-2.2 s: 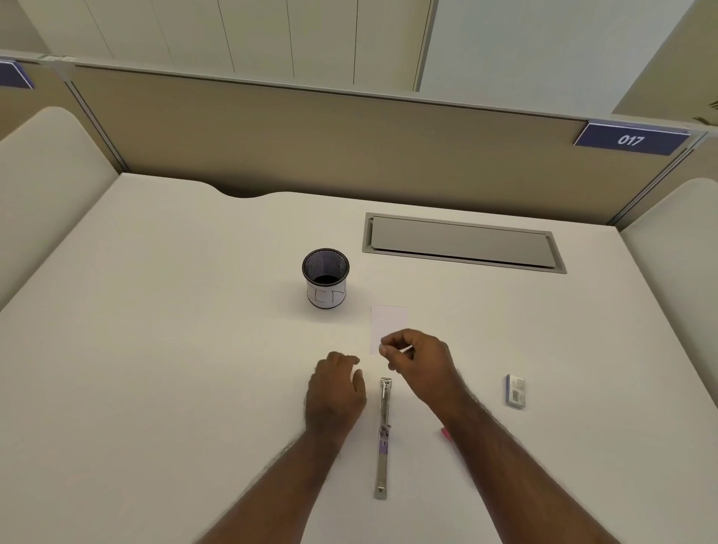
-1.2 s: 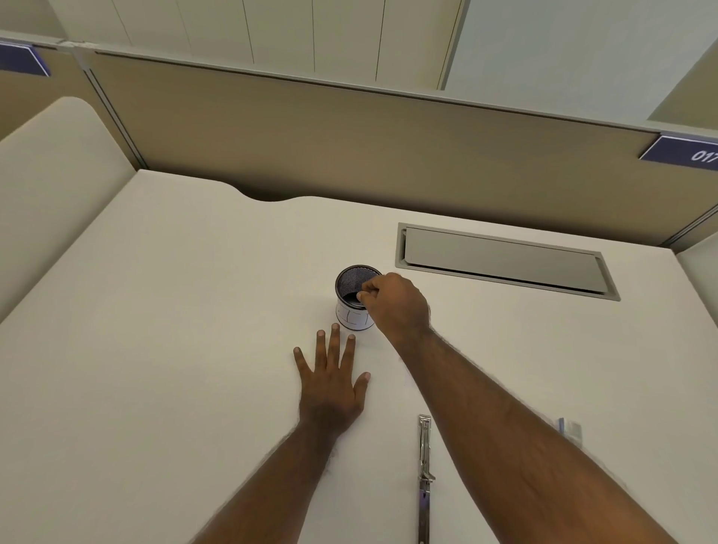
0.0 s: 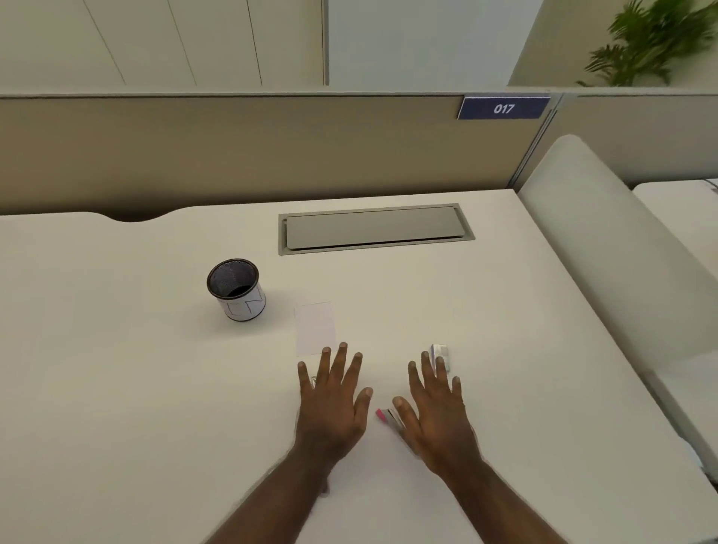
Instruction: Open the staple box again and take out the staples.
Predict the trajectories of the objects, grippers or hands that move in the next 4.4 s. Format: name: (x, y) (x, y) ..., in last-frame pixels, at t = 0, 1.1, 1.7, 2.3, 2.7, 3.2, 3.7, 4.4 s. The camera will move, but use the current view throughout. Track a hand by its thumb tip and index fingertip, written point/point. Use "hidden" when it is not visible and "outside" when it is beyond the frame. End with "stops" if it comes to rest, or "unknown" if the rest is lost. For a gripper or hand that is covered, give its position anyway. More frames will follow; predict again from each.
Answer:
small staple box: (441, 357) (456, 368) (423, 376) (426, 370) (429, 372) (437, 375) stops
left hand: (365, 389)/(358, 356) (461, 366)/(452, 357) (427, 361)/(417, 362) (420, 348)/(419, 356) (423, 349)/(420, 357) (433, 359)/(429, 362) (441, 366)/(434, 373) (435, 363)/(432, 368)
right hand: (400, 400)/(414, 358) (459, 395)/(464, 366) (428, 396)/(433, 378) (457, 390)/(443, 392) (451, 388)/(444, 392) (453, 389)/(455, 389) (453, 387)/(464, 400) (454, 391)/(467, 399)

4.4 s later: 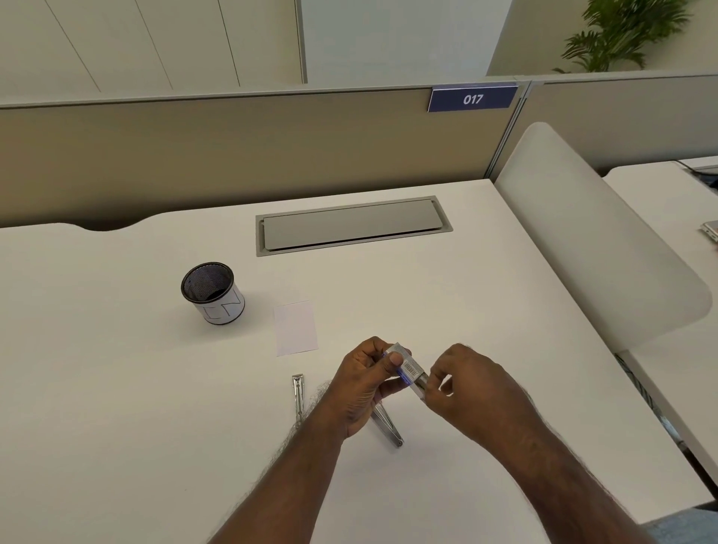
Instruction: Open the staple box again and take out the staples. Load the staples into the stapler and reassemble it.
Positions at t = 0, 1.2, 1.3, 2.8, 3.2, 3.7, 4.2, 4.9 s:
small staple box: (408, 368) (404, 360) (406, 361) (422, 365) (413, 353) (415, 352) (407, 354) (407, 354)
strip of new staples: (424, 382) (434, 389) (432, 388) (368, 378) hidden hidden hidden hidden
left hand: (402, 354)/(399, 359) (390, 340)/(386, 335) (393, 341)/(391, 337) (381, 376)/(383, 369) (311, 397)/(299, 363) (275, 392)/(270, 362) (274, 414)/(265, 386) (264, 410)/(273, 389)
right hand: (422, 381)/(435, 387) (432, 396)/(429, 391) (429, 393)/(426, 388) (426, 374)/(424, 359) (425, 358)/(420, 350) (425, 354)/(419, 337) (324, 406)/(307, 413) (302, 418)/(296, 414)

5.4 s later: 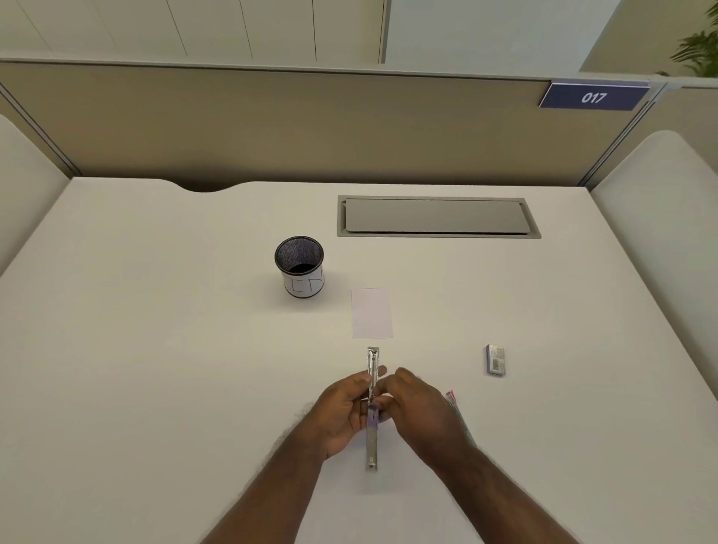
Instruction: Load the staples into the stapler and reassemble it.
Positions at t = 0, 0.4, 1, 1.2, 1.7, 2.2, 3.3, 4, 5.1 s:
silver metal stapler: (372, 406) (375, 405) (382, 399) (385, 400) (389, 404) (389, 406) (396, 408) stops
strip of new staples: hidden hidden (397, 364) (394, 366) (391, 379) (390, 382) (394, 383) hidden hidden
left hand: (370, 379)/(389, 379) (374, 377)/(388, 374) (380, 369)/(396, 366) (384, 370)/(400, 367) (388, 376)/(404, 365) (389, 378)/(403, 365) (394, 380)/(409, 366) (390, 387)/(404, 371) (396, 380)/(409, 364)
right hand: (382, 395)/(375, 393) (427, 381)/(403, 369) (401, 365)/(399, 363) (398, 368)/(393, 366) (394, 378)/(391, 382) (396, 381)/(393, 386) (394, 389)/(396, 382) (413, 356)/(411, 360) (400, 375)/(390, 361)

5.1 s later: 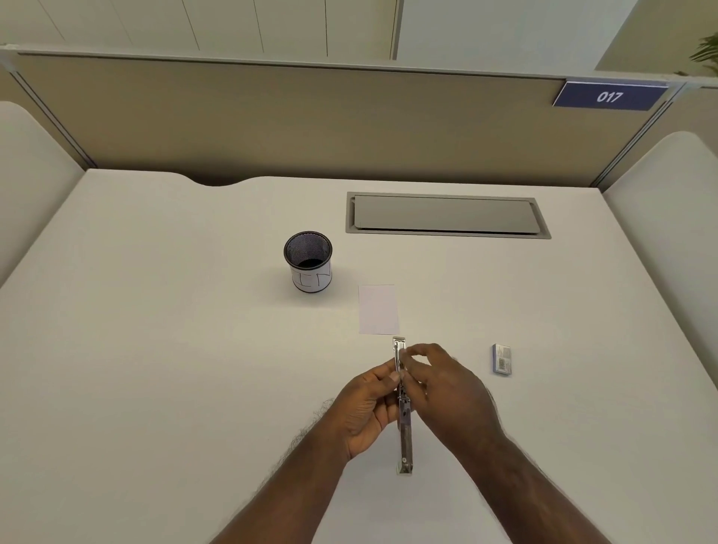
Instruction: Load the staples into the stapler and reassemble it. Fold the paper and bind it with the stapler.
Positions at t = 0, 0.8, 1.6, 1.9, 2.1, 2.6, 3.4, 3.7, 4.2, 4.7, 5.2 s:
silver metal stapler: (404, 404) (390, 377) (396, 386) (391, 390) (388, 393) (386, 402) (379, 409) (377, 408) (383, 414) stops
small pale paper sheet: (378, 310) (378, 310) (378, 310) (378, 310) (378, 310) (378, 310) (378, 310) (380, 305) (386, 304) (391, 320) (376, 325)
left hand: (402, 376)/(415, 361) (382, 360)/(388, 359) (392, 388)/(394, 380) (385, 392)/(390, 390) (383, 395)/(388, 393) (381, 398)/(387, 405) (379, 337)/(369, 305) (393, 326)/(375, 302) (379, 307)/(380, 320) (356, 318)/(380, 323) (354, 315)/(379, 317)
right hand: (406, 371)/(396, 358) (425, 389)/(426, 381) (394, 380)/(384, 378) (388, 383)/(380, 381) (384, 386)/(380, 390) (376, 399)/(382, 402) (364, 415)/(385, 403) (360, 416)/(383, 393) (392, 360)/(399, 350) (409, 320)/(408, 321) (373, 356)/(378, 314)

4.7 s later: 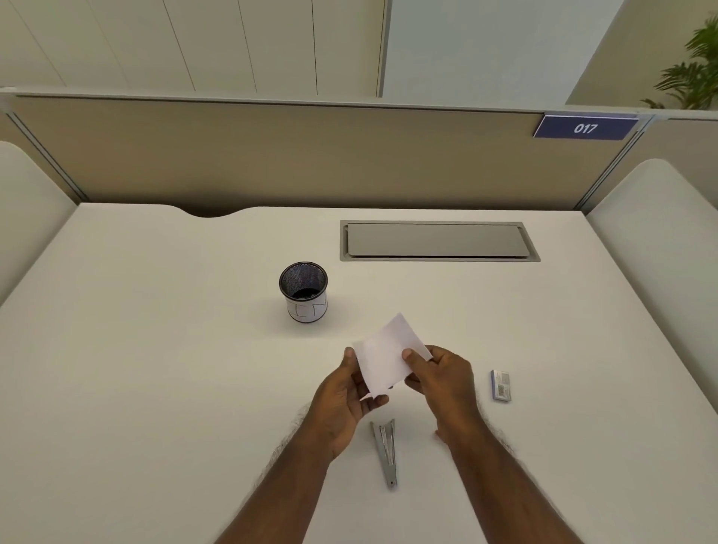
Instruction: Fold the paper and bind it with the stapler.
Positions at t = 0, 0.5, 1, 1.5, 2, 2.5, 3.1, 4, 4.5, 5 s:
silver metal stapler: (387, 452) (387, 452) (387, 452) (387, 452) (387, 452) (387, 452) (387, 452) (398, 377) (400, 385) (403, 382)
small pale paper sheet: (390, 354) (376, 361) (378, 370) (380, 374) (377, 381) (373, 383) (349, 375) (359, 373) (372, 385) (375, 384)
left hand: (354, 350)/(379, 354) (352, 347)/(378, 348) (369, 360)/(376, 355) (369, 361)/(379, 356) (382, 355)/(380, 354) (369, 364)/(375, 361) (338, 366)/(348, 366) (349, 357)/(357, 354) (365, 367)/(375, 363) (366, 366)/(379, 363)
right hand: (408, 350)/(407, 351) (373, 390)/(376, 346) (397, 358)/(396, 353) (399, 364)/(396, 367) (392, 368)/(389, 371) (388, 372)/(387, 377) (368, 453)/(395, 414) (387, 371)/(383, 376) (375, 378)/(380, 387) (379, 379)/(385, 386)

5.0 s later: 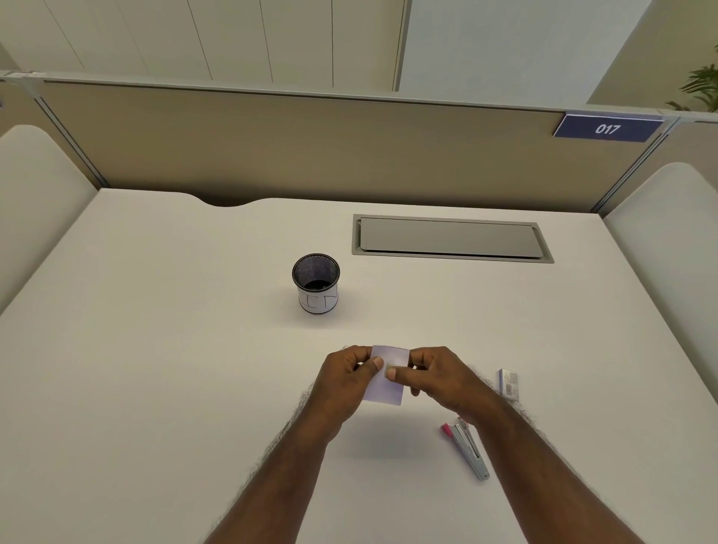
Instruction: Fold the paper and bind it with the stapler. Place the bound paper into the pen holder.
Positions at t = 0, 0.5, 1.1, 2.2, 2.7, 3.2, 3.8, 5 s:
silver metal stapler: (413, 375) (399, 410) (395, 422) stops
small pale paper sheet: (386, 375) (354, 378) (355, 364) (402, 276) (406, 301) (414, 311) (386, 316) (323, 273)
left hand: (376, 358)/(389, 355) (344, 366)/(350, 367) (342, 367)/(344, 364) (406, 295)/(406, 271) (391, 287)/(407, 281) (412, 301)/(426, 293) (386, 321)/(397, 312) (318, 351)/(304, 322)
right hand: (388, 371)/(395, 378) (376, 388)/(395, 391) (380, 398)/(413, 391) (385, 327)/(392, 283) (430, 287)/(421, 281) (425, 299)/(413, 293) (376, 352)/(374, 328) (347, 271)/(343, 271)

